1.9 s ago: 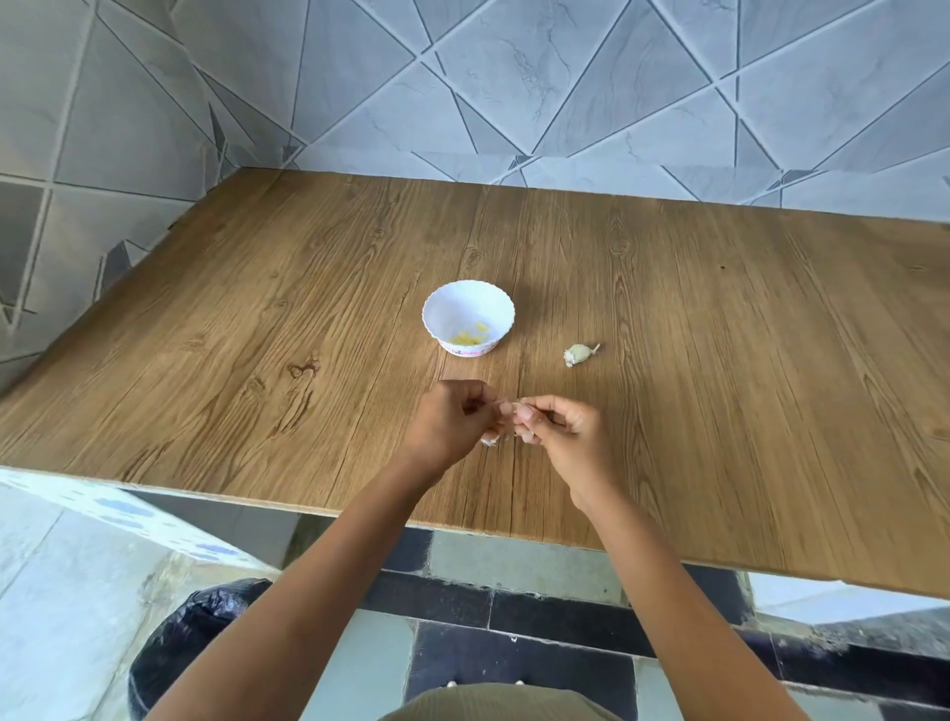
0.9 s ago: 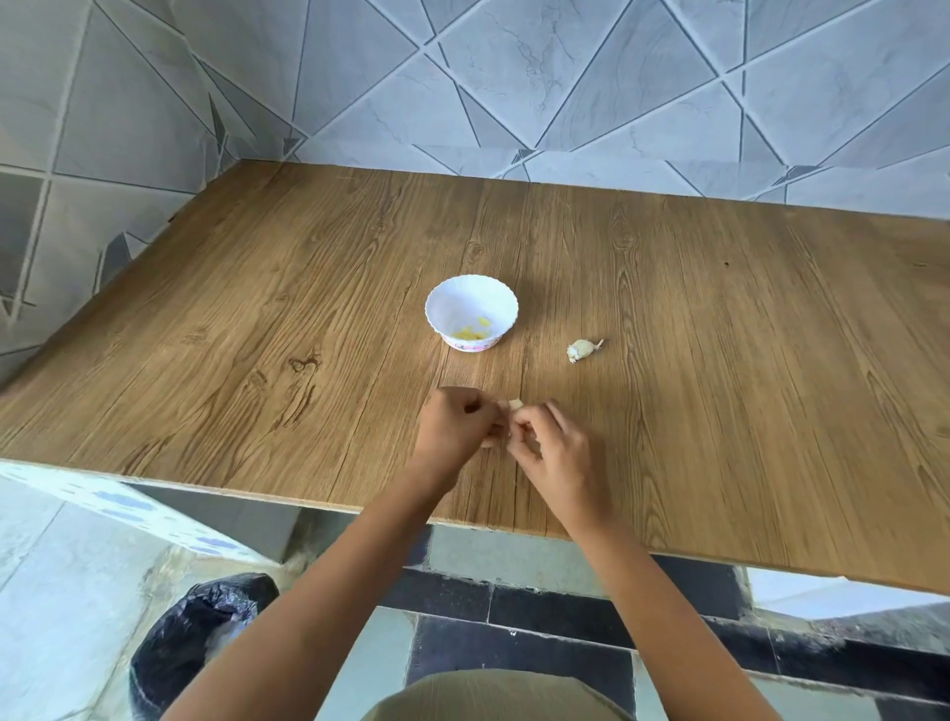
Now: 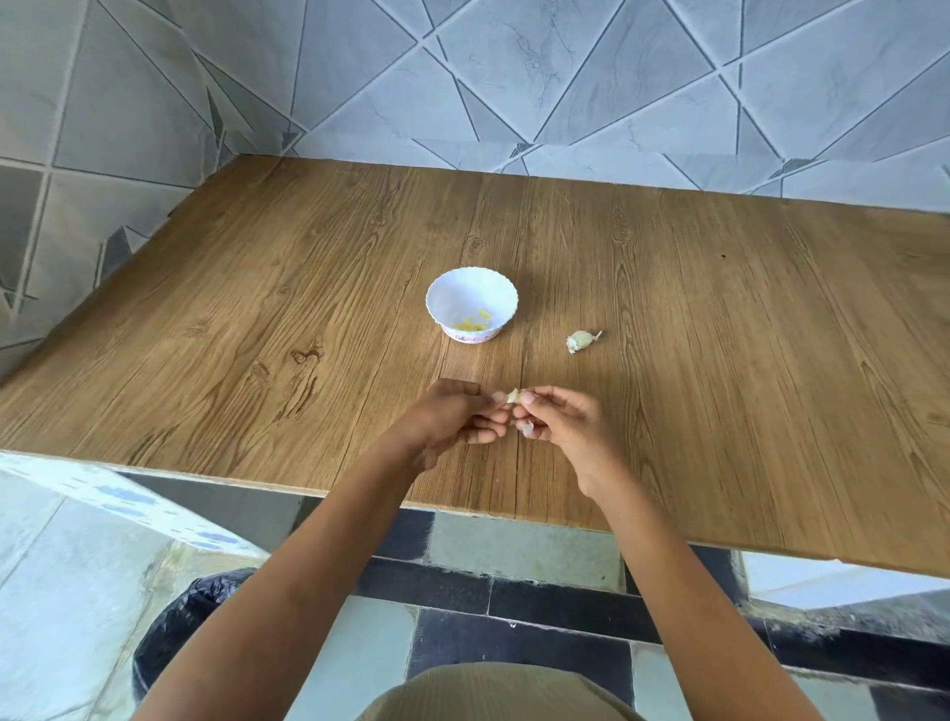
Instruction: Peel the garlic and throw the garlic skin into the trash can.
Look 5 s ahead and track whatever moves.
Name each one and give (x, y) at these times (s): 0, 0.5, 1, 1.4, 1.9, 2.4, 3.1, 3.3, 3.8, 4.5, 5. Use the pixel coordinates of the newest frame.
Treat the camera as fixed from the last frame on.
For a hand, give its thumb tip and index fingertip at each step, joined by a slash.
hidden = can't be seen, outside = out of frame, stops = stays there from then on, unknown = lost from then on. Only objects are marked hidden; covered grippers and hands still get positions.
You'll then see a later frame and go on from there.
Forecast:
left hand: (504, 398)/(511, 409) (509, 393)/(511, 393) (509, 383)/(514, 387) (500, 385)/(508, 387) (515, 394)/(514, 389) (508, 394)/(511, 390) (511, 399)/(517, 392) (510, 401)/(520, 392) (509, 394)/(514, 386) (507, 399)/(505, 385) (499, 408)/(503, 391)
right hand: (519, 398)/(513, 395) (521, 385)/(518, 388) (525, 387)/(520, 395) (523, 390)/(521, 392) (521, 400)/(520, 400) (522, 399)/(522, 399) (525, 406)/(516, 411) (525, 408)/(518, 415) (526, 400)/(518, 407) (534, 399)/(528, 403) (521, 409)/(513, 395)

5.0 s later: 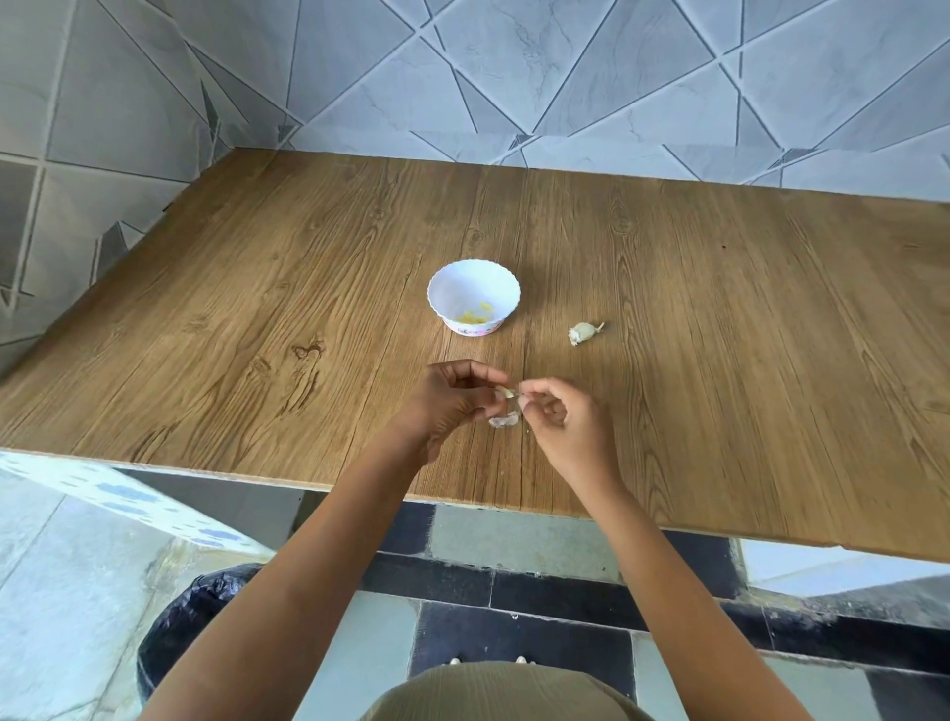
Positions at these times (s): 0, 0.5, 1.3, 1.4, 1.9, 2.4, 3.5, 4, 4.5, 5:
small garlic clove: (506, 392) (505, 389) (499, 394) (497, 393) (426, 372) (414, 370) stops
papery garlic skins: (505, 419) (505, 419) (505, 419) (505, 419) (505, 419) (505, 419) (505, 421) (482, 411) (459, 419) (463, 417)
left hand: (503, 401)/(507, 384) (496, 388)/(503, 377) (502, 408)/(491, 383) (499, 407)/(487, 384) (421, 382)/(425, 365) (398, 374)/(408, 359) (466, 410)/(490, 396) (466, 387)/(485, 386) (468, 389)/(481, 388) (470, 384)/(497, 383)
right hand: (525, 401)/(517, 388) (528, 392)/(529, 410) (516, 384)/(513, 393) (522, 384)/(517, 391) (512, 408)/(505, 390) (511, 414)/(505, 387) (508, 428)/(503, 415) (500, 411)/(487, 408) (477, 420)/(485, 417) (486, 404)/(487, 400)

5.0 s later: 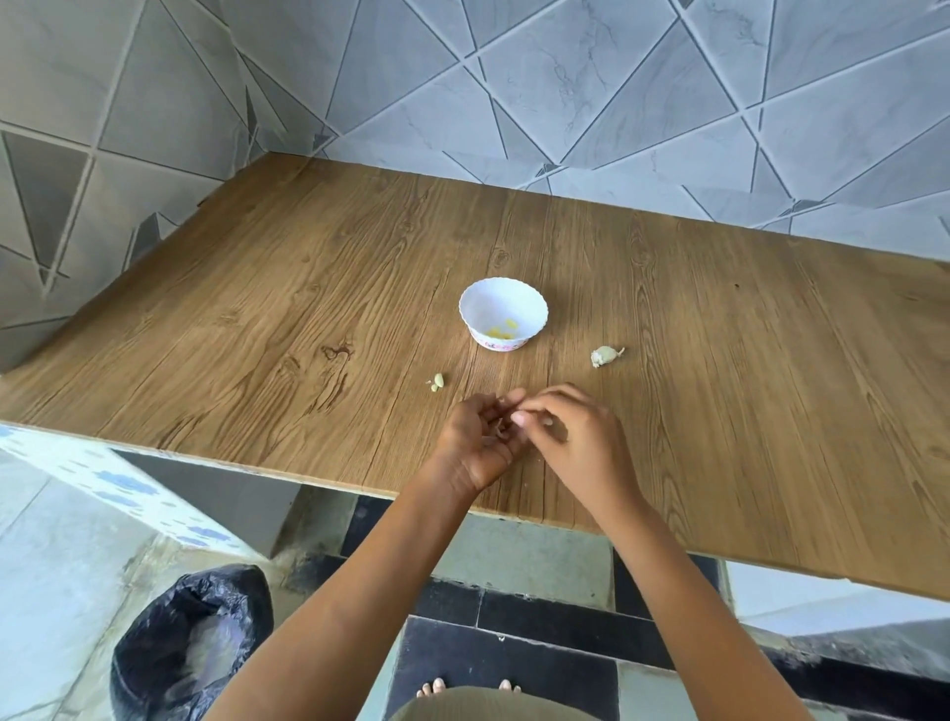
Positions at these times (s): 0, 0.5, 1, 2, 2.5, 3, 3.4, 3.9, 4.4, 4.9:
papery garlic skins: (502, 427) (469, 429) (474, 433) (470, 442) (464, 441) (481, 436) (487, 439) (463, 446) (468, 453) (492, 431)
left hand: (499, 397)/(528, 397) (471, 399)/(500, 397) (477, 403)/(503, 402) (480, 408)/(504, 406) (470, 405)/(495, 403) (483, 405)/(506, 403) (488, 404)/(514, 401) (464, 409)/(492, 405) (469, 416)/(495, 414) (490, 404)/(505, 404)
right hand: (518, 417)/(518, 413) (524, 480)/(511, 446) (522, 435)/(505, 428) (513, 492)/(524, 465) (519, 463)/(519, 450) (515, 424)/(495, 429) (500, 432)/(496, 430) (507, 498)/(500, 469) (517, 431)/(513, 440) (515, 422)/(498, 425)

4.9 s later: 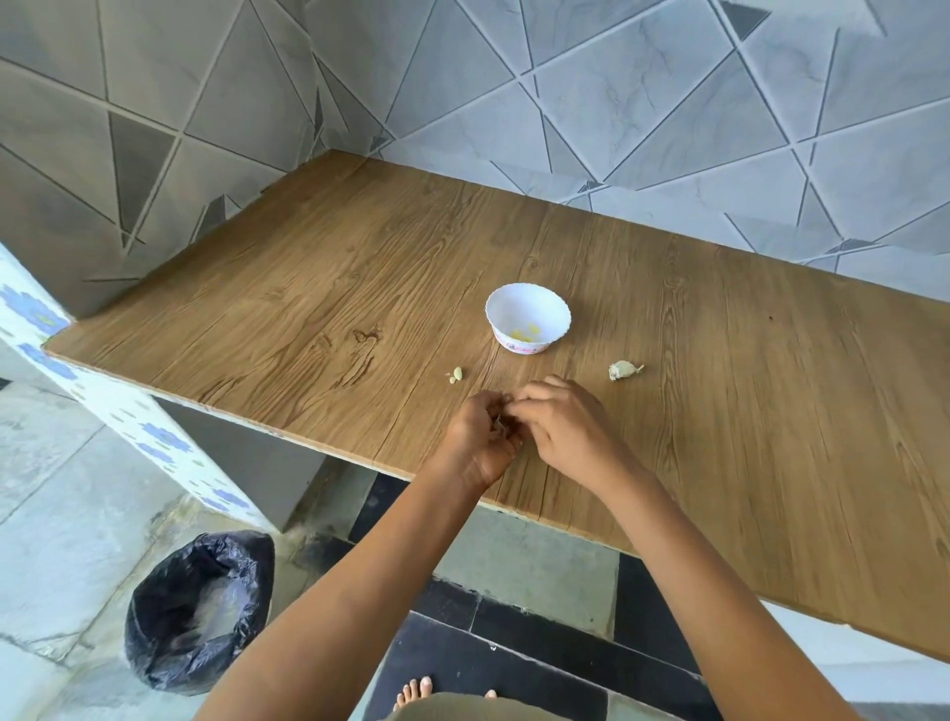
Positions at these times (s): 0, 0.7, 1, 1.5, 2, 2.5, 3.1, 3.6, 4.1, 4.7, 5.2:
papery garlic skins: (500, 425) (470, 417) (418, 410) (362, 369) (371, 369) (373, 373) (379, 376) (372, 375) (392, 379) (315, 458) (12, 601)
left hand: (502, 400)/(516, 401) (473, 383)/(496, 377) (422, 380)/(446, 373) (371, 342)/(391, 337) (379, 342)/(400, 338) (378, 346)/(386, 344) (385, 347)/(409, 342) (380, 346)/(402, 342) (396, 353)/(406, 352) (308, 428)/(330, 413) (16, 569)/(26, 556)
right hand: (524, 419)/(507, 420) (526, 386)/(522, 386) (470, 374)/(464, 372) (446, 358)/(451, 359) (450, 334)/(445, 341) (382, 358)/(366, 360) (452, 346)/(445, 349) (450, 364)/(453, 360) (398, 372)/(405, 368) (348, 424)/(326, 421) (100, 540)/(94, 539)

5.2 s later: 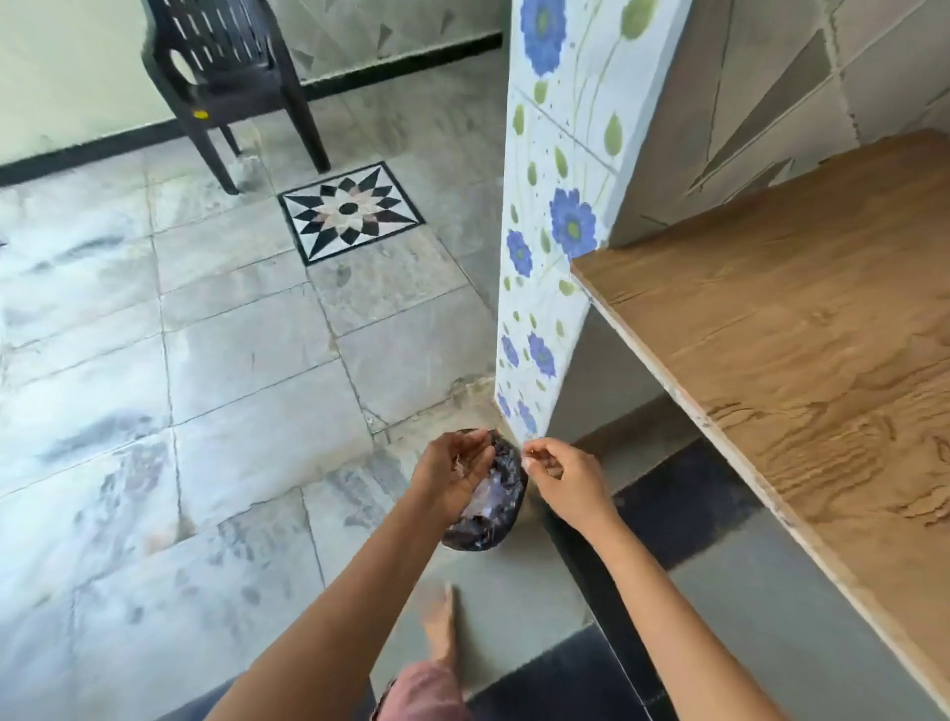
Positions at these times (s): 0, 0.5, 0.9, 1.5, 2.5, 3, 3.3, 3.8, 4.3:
left hand: (468, 440)/(482, 437) (453, 457)/(462, 457) (455, 468)/(469, 471) (455, 467)/(467, 469) (528, 412)/(536, 404) outside outside outside outside
right hand: (528, 462)/(521, 455) (483, 466)/(478, 466) (459, 467)/(460, 462) (463, 463)/(467, 463) (572, 419)/(578, 413) outside outside outside outside

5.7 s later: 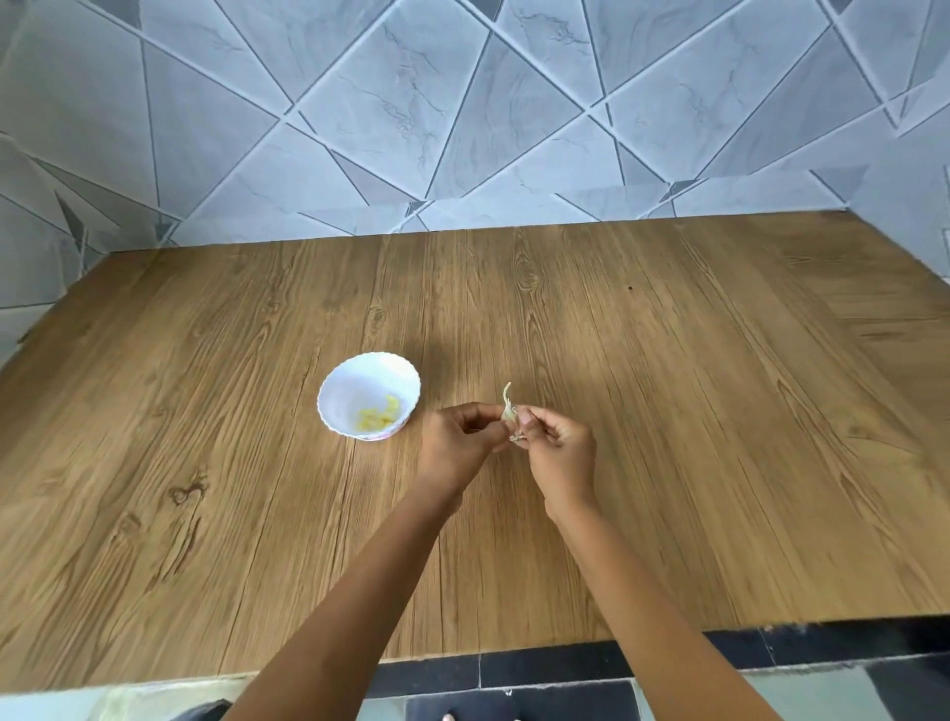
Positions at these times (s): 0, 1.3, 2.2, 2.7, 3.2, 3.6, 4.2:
partial garlic bulb with stem: (512, 419) (489, 411) stops
unpeeled garlic clove: hidden (527, 421) (472, 437) (451, 485) (431, 543) (441, 541) (452, 526)
left hand: (514, 424)/(515, 418) (492, 405)/(497, 397) (462, 427)/(471, 422) (438, 486)/(453, 471) (435, 537)/(427, 543) (437, 537)/(433, 534) (436, 525)/(438, 521)
right hand: (520, 413)/(509, 404) (521, 426)/(527, 417) (512, 433)/(502, 422) (492, 502)/(488, 478) (474, 561)/(473, 528) (476, 558)/(479, 522) (464, 536)/(458, 507)

